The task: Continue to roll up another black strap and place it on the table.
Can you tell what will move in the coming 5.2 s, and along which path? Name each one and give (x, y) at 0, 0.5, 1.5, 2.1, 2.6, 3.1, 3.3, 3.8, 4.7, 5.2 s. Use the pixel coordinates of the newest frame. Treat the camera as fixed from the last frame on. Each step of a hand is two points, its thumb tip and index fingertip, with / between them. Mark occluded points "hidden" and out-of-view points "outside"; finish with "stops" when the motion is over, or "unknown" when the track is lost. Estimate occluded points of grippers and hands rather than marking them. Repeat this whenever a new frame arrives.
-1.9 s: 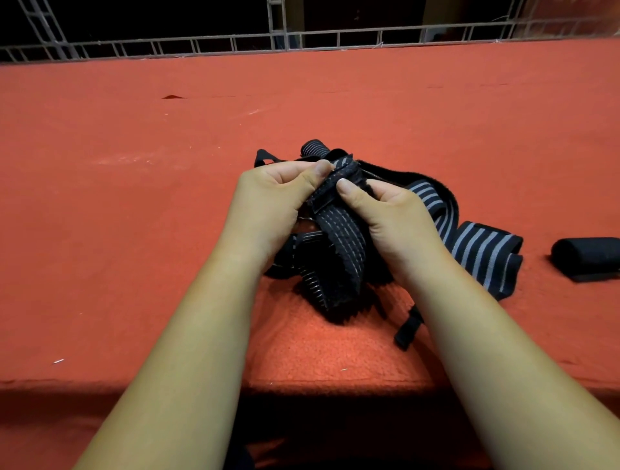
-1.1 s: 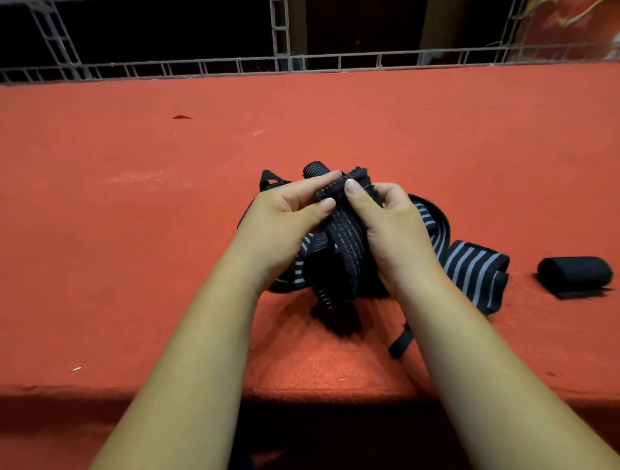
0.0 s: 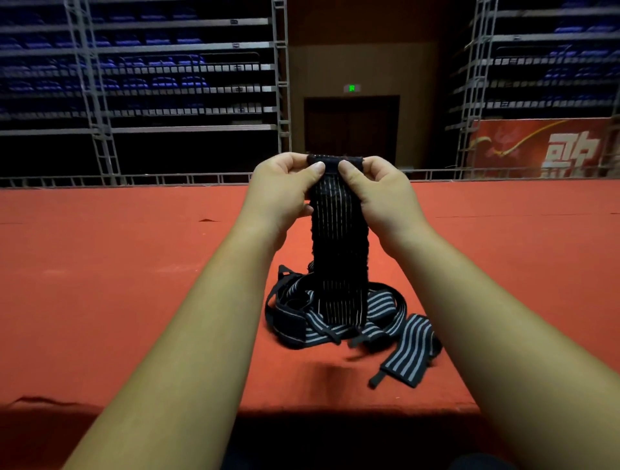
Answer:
black strap with thin white stripes: (339, 242) (334, 307) (352, 341) (353, 360) (354, 357) (354, 361) (355, 360) stops
left hand: (318, 169)/(320, 169) (313, 175)/(319, 181) (351, 340)/(358, 351) (340, 300)/(340, 295) (339, 297)/(343, 291) (338, 298)/(342, 296) (339, 301)/(342, 294) (340, 299)/(342, 292) (338, 303)/(341, 292) (339, 308)/(346, 293)
right hand: (344, 168)/(342, 175) (346, 166)/(342, 178) (373, 248)/(371, 253) (357, 298)/(354, 300) (362, 289)/(355, 292) (360, 298)/(354, 296) (361, 301)/(355, 294) (359, 296)/(355, 292) (356, 303)/(350, 299) (363, 292)/(354, 293)

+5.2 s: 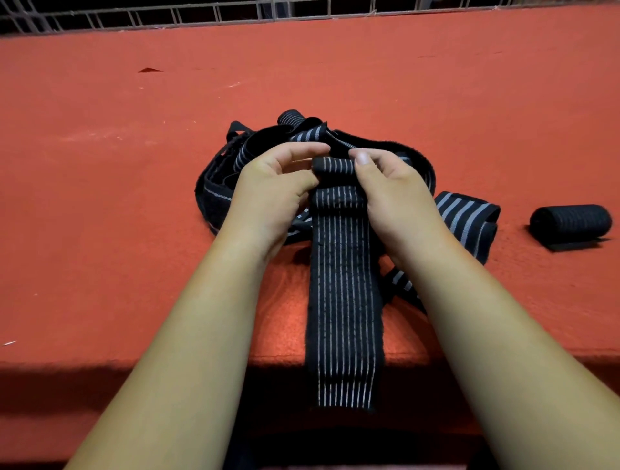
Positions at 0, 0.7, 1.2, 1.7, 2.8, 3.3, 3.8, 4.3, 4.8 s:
black strap with thin white stripes: (343, 266) (343, 260) (348, 258) (348, 258) (353, 254) (349, 245) (350, 236) (350, 233) (350, 225)
left hand: (315, 185)/(329, 156) (326, 166)/(326, 151) (343, 183)/(331, 142) (333, 169)/(341, 157) (338, 153)/(346, 173) (329, 174)/(326, 157) (327, 176)/(331, 155) (331, 156)/(341, 165) (331, 173)/(325, 145)
right hand: (362, 152)/(346, 156) (365, 146)/(354, 151) (373, 157)/(367, 149) (371, 160)/(367, 149) (377, 160)/(388, 132) (377, 144)/(345, 171) (376, 158)/(355, 155) (368, 157)/(378, 132) (375, 145)/(352, 157)

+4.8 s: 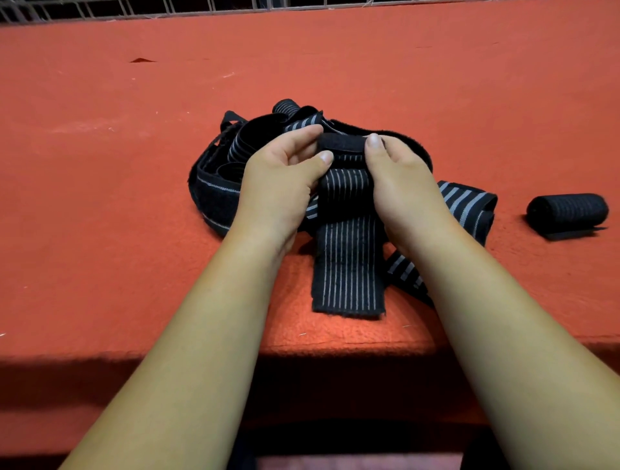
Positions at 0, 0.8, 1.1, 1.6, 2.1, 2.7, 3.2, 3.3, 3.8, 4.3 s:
black strap with thin white stripes: (347, 215) (344, 201) (343, 195) (343, 190) (338, 182) (349, 179) (347, 166) (347, 166) (356, 168) (356, 158)
left hand: (327, 162)/(321, 134) (323, 157)/(328, 135) (321, 166)/(343, 151) (322, 146)/(339, 153) (315, 163)/(319, 137) (331, 168)/(329, 147) (331, 158)/(324, 140) (328, 165)/(324, 138) (338, 149)/(340, 152) (340, 180)/(333, 142)
right hand: (372, 132)/(348, 145) (374, 133)/(353, 144) (371, 149)/(365, 134) (361, 161)/(366, 119) (351, 154)/(337, 143) (373, 139)/(352, 164) (362, 142)/(341, 152) (366, 132)/(341, 148) (371, 154)/(351, 151) (383, 167)/(363, 143)

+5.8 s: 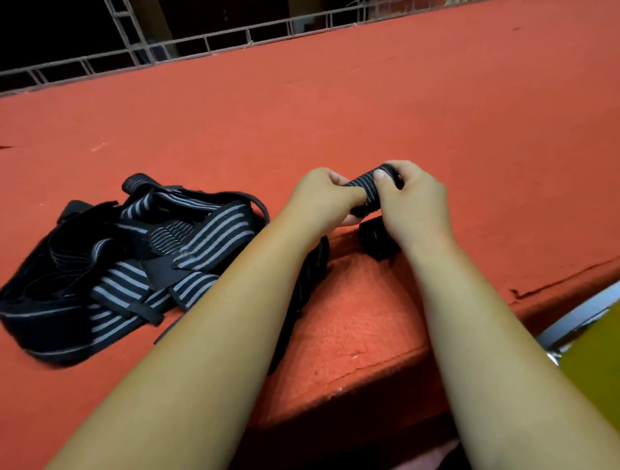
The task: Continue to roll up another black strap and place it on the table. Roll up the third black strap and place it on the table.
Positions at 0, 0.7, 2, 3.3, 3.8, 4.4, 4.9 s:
black strap with thin white stripes: (368, 189) (367, 204) (338, 220) stops
black strap with thin white stripes: (170, 235) (170, 235) (170, 235) (183, 253) (186, 250) (172, 263) (186, 326)
left hand: (360, 203)/(351, 195) (356, 211)/(355, 214) (286, 238)/(298, 224) (158, 279)/(163, 250) (194, 262)/(177, 244) (140, 252)/(134, 275) (186, 297)/(147, 324)
right hand: (384, 172)/(379, 167) (379, 191)/(379, 193) (360, 190)/(340, 187) (170, 284)/(162, 260) (207, 245)/(181, 244) (223, 259)/(183, 259) (184, 275)/(193, 292)

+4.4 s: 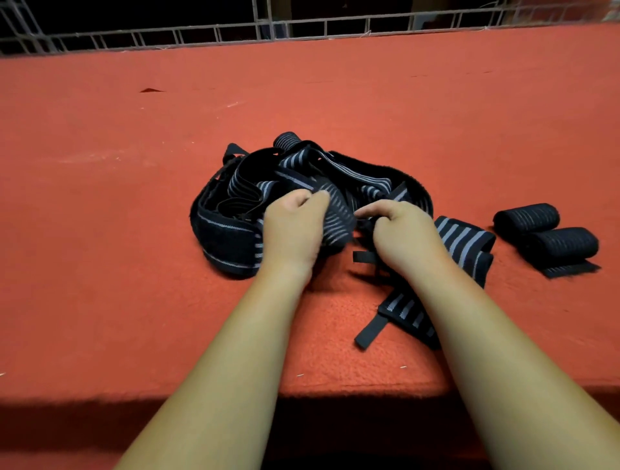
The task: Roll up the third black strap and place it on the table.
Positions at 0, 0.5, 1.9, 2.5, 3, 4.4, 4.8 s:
black strap with thin white stripes: (335, 218) (355, 277) (378, 228) (358, 236) (332, 261) (338, 242) (337, 239)
left hand: (325, 199)/(315, 218) (386, 249)/(356, 262) (293, 226)/(293, 148) (306, 187)/(312, 195) (341, 204)/(347, 171) (316, 198)/(300, 165) (296, 197)/(307, 178)
right hand: (390, 227)/(350, 217) (363, 230)/(367, 248) (404, 145)/(378, 190) (380, 173)/(360, 214) (345, 185)/(338, 206) (344, 195)/(333, 204) (359, 201)/(360, 216)

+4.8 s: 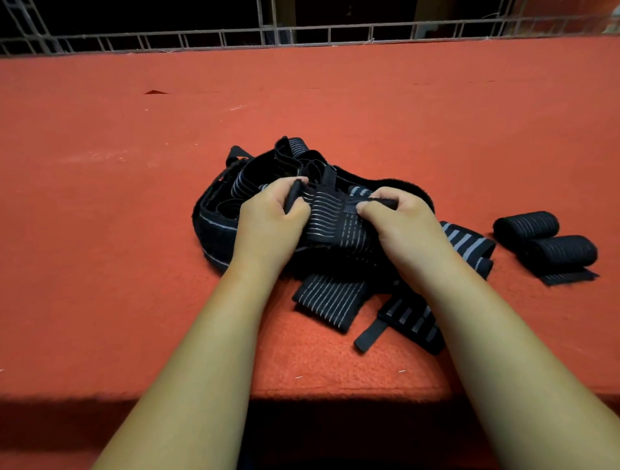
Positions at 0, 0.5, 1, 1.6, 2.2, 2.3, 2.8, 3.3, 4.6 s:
black strap with thin white stripes: (339, 242) (355, 247) (344, 248) (337, 251) (345, 251) (346, 252) (345, 253) (340, 248) (323, 362)
left hand: (300, 201)/(311, 181) (263, 185)/(276, 168) (300, 185)/(304, 171) (323, 192)/(324, 174) (326, 190)/(338, 177) (327, 192)/(341, 179) (337, 190)/(348, 178) (327, 181)/(331, 172) unknown
right hand: (362, 205)/(363, 220) (387, 179)/(384, 196) (353, 193)/(348, 199) (346, 195)/(347, 200) (356, 194)/(357, 199) (356, 193)/(357, 198) (355, 193)/(372, 206) (366, 183)/(360, 184) unknown

